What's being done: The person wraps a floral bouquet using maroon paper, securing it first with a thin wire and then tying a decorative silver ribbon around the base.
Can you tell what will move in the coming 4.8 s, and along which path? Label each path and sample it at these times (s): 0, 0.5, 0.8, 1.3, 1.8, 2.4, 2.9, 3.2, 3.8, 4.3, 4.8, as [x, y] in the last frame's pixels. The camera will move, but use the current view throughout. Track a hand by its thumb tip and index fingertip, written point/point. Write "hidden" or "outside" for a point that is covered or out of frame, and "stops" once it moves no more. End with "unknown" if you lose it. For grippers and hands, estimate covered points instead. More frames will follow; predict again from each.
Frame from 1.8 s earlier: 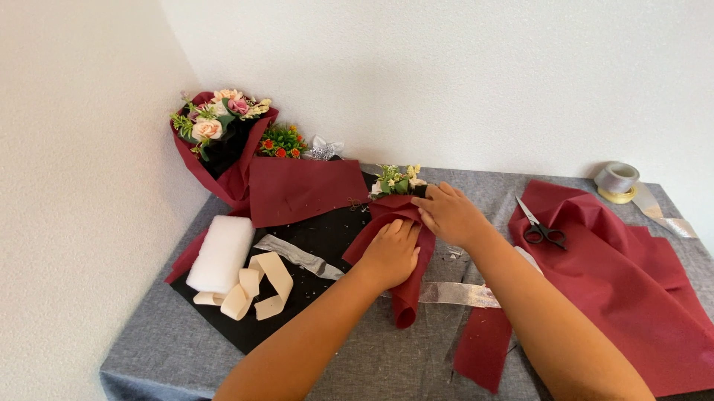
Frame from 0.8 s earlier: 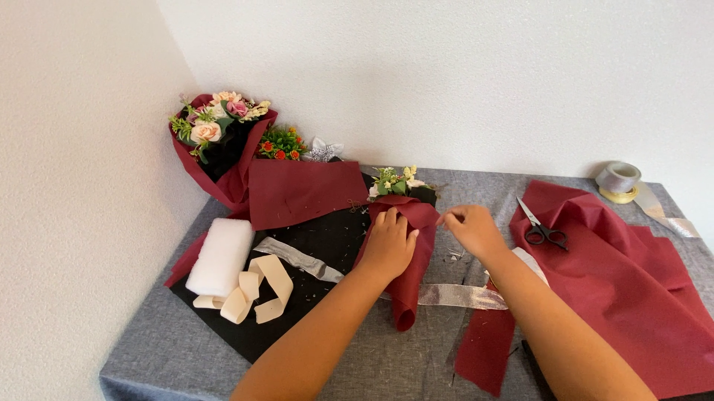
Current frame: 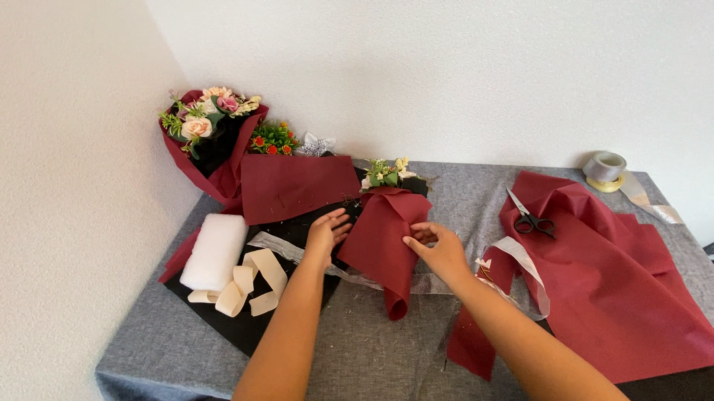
small flower bouquet with foam base: [390, 184] [393, 184] [391, 185] [384, 181] [385, 188] [379, 211] [384, 206] [387, 209] [395, 195] [386, 182] [389, 190]
maroon wrapping paper sheet: [388, 245] [394, 240] [410, 242] [438, 256] [428, 256] [395, 273] [394, 272] [395, 271] [421, 251] [417, 254] [428, 253]
left hand: [336, 220]/[342, 211] [390, 240]/[394, 224] [396, 243]/[402, 237] [408, 239]/[406, 236] [414, 296]/[406, 235] [319, 273]/[312, 262] [306, 274]/[312, 268] [301, 272]/[306, 265] [374, 216]/[374, 217] [394, 224]/[403, 231] [409, 243]/[411, 244]
right hand: [405, 241]/[413, 230] [400, 244]/[411, 233] [404, 268]/[432, 222] [493, 266]/[494, 258] [481, 272]/[485, 261] [378, 258]/[414, 225] [378, 261]/[409, 230] [381, 263]/[410, 234] [404, 279]/[401, 237] [439, 235]/[425, 251] [419, 250]/[422, 256]

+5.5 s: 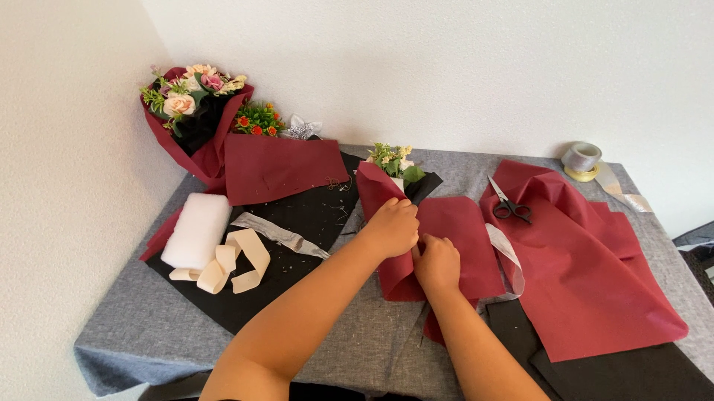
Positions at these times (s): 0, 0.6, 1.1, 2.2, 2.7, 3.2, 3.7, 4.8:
small flower bouquet with foam base: [395, 176] [390, 173] [384, 171] [394, 173] [393, 176] [390, 174] [381, 168] [374, 165]
maroon wrapping paper sheet: [425, 242] [422, 244] [426, 249] [431, 257] [429, 255] [410, 245] [391, 225] [380, 221]
left hand: [416, 231]/[409, 230] [409, 235]/[403, 231] [419, 235]/[409, 237] [415, 243]/[411, 240] [410, 229]/[412, 237] [410, 228]/[403, 225] [388, 226]/[382, 224] [357, 236]/[356, 240]
right hand: [415, 246]/[421, 247] [425, 219]/[420, 216] [380, 194]/[396, 177] [492, 232]/[515, 239] [490, 261]/[495, 261] [451, 233]/[456, 250] [381, 230]/[370, 235] [368, 240]/[396, 250]

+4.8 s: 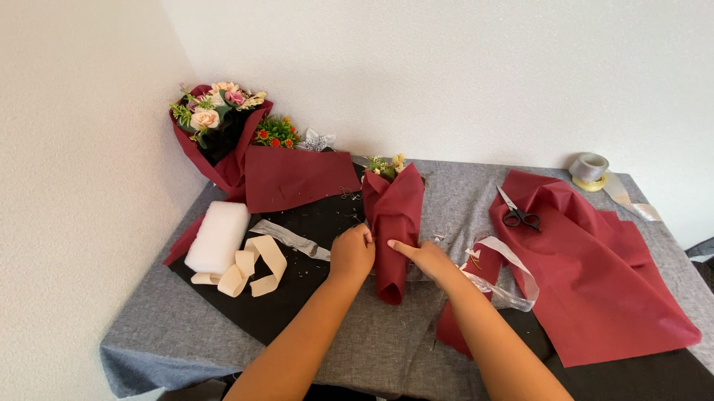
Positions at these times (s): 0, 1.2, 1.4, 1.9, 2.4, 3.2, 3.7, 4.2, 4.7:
small flower bouquet with foam base: [387, 173] [423, 177] [423, 176] [408, 173] [422, 179] [417, 184] [409, 190] [428, 200] [427, 202]
maroon wrapping paper sheet: [393, 227] [409, 238] [411, 239] [399, 235] [410, 240] [411, 240] [405, 247] [417, 257] [418, 259]
left hand: [370, 242]/[369, 245] [417, 263]/[400, 240] [420, 263]/[402, 238] [418, 253]/[387, 233] [420, 267]/[394, 230] [425, 252]/[402, 226] [429, 269]/[397, 233] [437, 275]/[406, 228] [435, 278]/[409, 238]
right hand: [382, 244]/[408, 256] [462, 225]/[454, 200] [468, 212]/[469, 207] [437, 196]/[432, 196] [447, 215]/[448, 217] [406, 241]/[410, 251] [416, 235]/[437, 205] [444, 251]/[424, 247] [444, 252]/[425, 254]

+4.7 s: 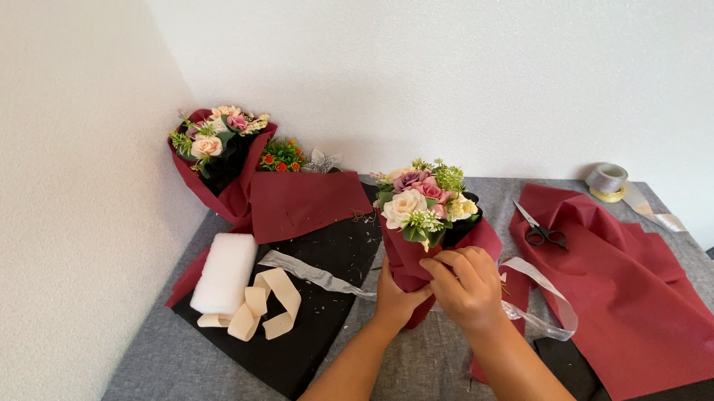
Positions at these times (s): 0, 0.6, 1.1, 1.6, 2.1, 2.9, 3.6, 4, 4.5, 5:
small flower bouquet with foam base: [424, 208] [421, 204] [415, 199] [405, 190] [411, 184] [409, 181] [425, 178] [403, 191] [325, 170] [269, 179]
maroon wrapping paper sheet: [418, 266] [422, 268] [424, 255] [417, 252] [420, 247] [421, 241] [426, 239] [417, 251] [364, 223] [323, 217]
thin copper-colored tie band: hidden hidden hidden hidden hidden hidden hidden hidden [415, 256] [399, 257]
left hand: [436, 283]/[408, 245] [432, 289]/[415, 258] [430, 283]/[413, 258] [424, 277]/[416, 255] [382, 260]/[387, 239] [388, 252]/[387, 268] [416, 271]/[417, 256] [436, 284]/[419, 259] [390, 253]/[367, 238] [350, 234]/[333, 231]
right hand: [444, 258]/[426, 261] [458, 249]/[454, 252] [422, 282]/[429, 270] [439, 267]/[467, 229] [408, 289]/[417, 259] [413, 289]/[424, 251] [412, 282]/[423, 252] [418, 301]/[416, 261] [453, 219]/[445, 212] [399, 252]/[397, 249]

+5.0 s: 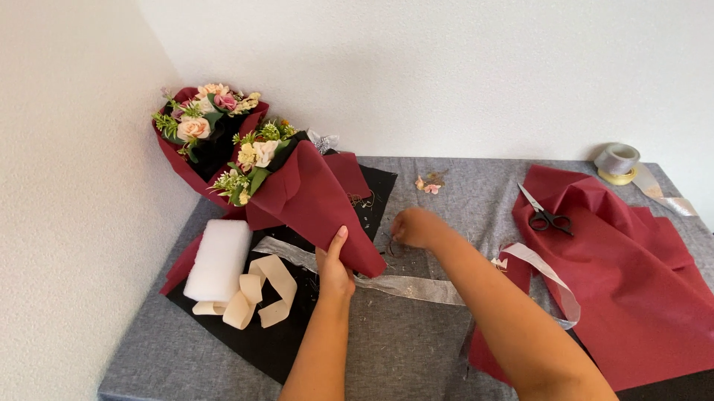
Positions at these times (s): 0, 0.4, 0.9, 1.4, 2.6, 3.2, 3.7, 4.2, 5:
small flower bouquet with foam base: [259, 165] [276, 159] [313, 151] [348, 148] [429, 131] [432, 131] [420, 137] [420, 134] [440, 127]
maroon wrapping paper sheet: [317, 205] [332, 205] [355, 208] [378, 211] [421, 205] [423, 205] [415, 211] [413, 206] [426, 194]
thin copper-colored tie band: [397, 243] [406, 222] [442, 207] [435, 226] [437, 238] [437, 238] [433, 242] [413, 237] [428, 237]
left hand: [345, 223]/[328, 219] [359, 226]/[339, 219] [380, 236]/[355, 218] [403, 239]/[378, 218] [393, 234]/[385, 219] [398, 232]/[380, 234] [387, 236]/[392, 226] [393, 241]/[390, 242] [426, 253]/[424, 254]
right hand: [397, 239]/[395, 236] [409, 225]/[411, 221] [445, 201]/[446, 199] [433, 214]/[428, 225] [408, 233]/[412, 207] [410, 234]/[412, 210] [405, 241]/[403, 214] [399, 234]/[405, 209] [399, 224]/[406, 209]

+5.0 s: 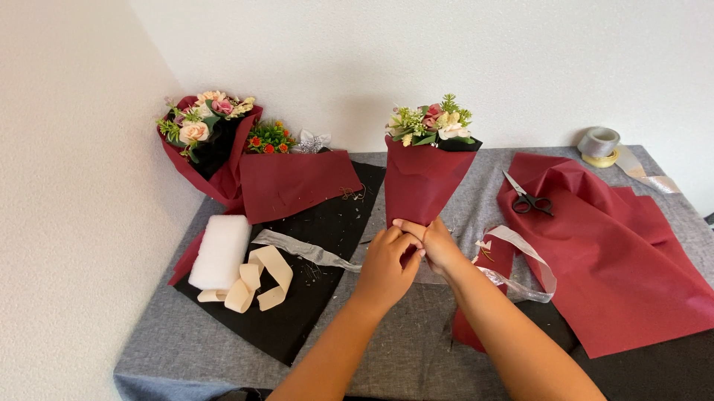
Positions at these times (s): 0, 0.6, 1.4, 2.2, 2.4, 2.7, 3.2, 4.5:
small flower bouquet with foam base: [431, 128] [426, 111] [390, 135] [382, 139] [369, 145] [347, 146] [336, 148] [409, 132]
maroon wrapping paper sheet: [421, 194] [422, 187] [403, 208] [399, 207] [391, 210] [384, 208] [375, 216] [410, 212]
thin copper-colored tie band: [424, 236] [435, 243] [396, 241] [407, 237] [402, 242] [392, 237] [381, 237] [413, 240]
left hand: [420, 251]/[418, 252] [417, 278]/[424, 271] [378, 235]/[371, 251] [395, 219]/[390, 210] [388, 217]/[389, 211] [374, 214]/[394, 219] [354, 220]/[389, 221] [392, 244]/[389, 238]
right hand: [395, 224]/[403, 209] [401, 218]/[406, 198] [395, 238]/[398, 219] [384, 246]/[390, 215] [383, 255]/[392, 221] [391, 209]/[390, 223] [423, 222]/[402, 196] [427, 242]/[413, 233]

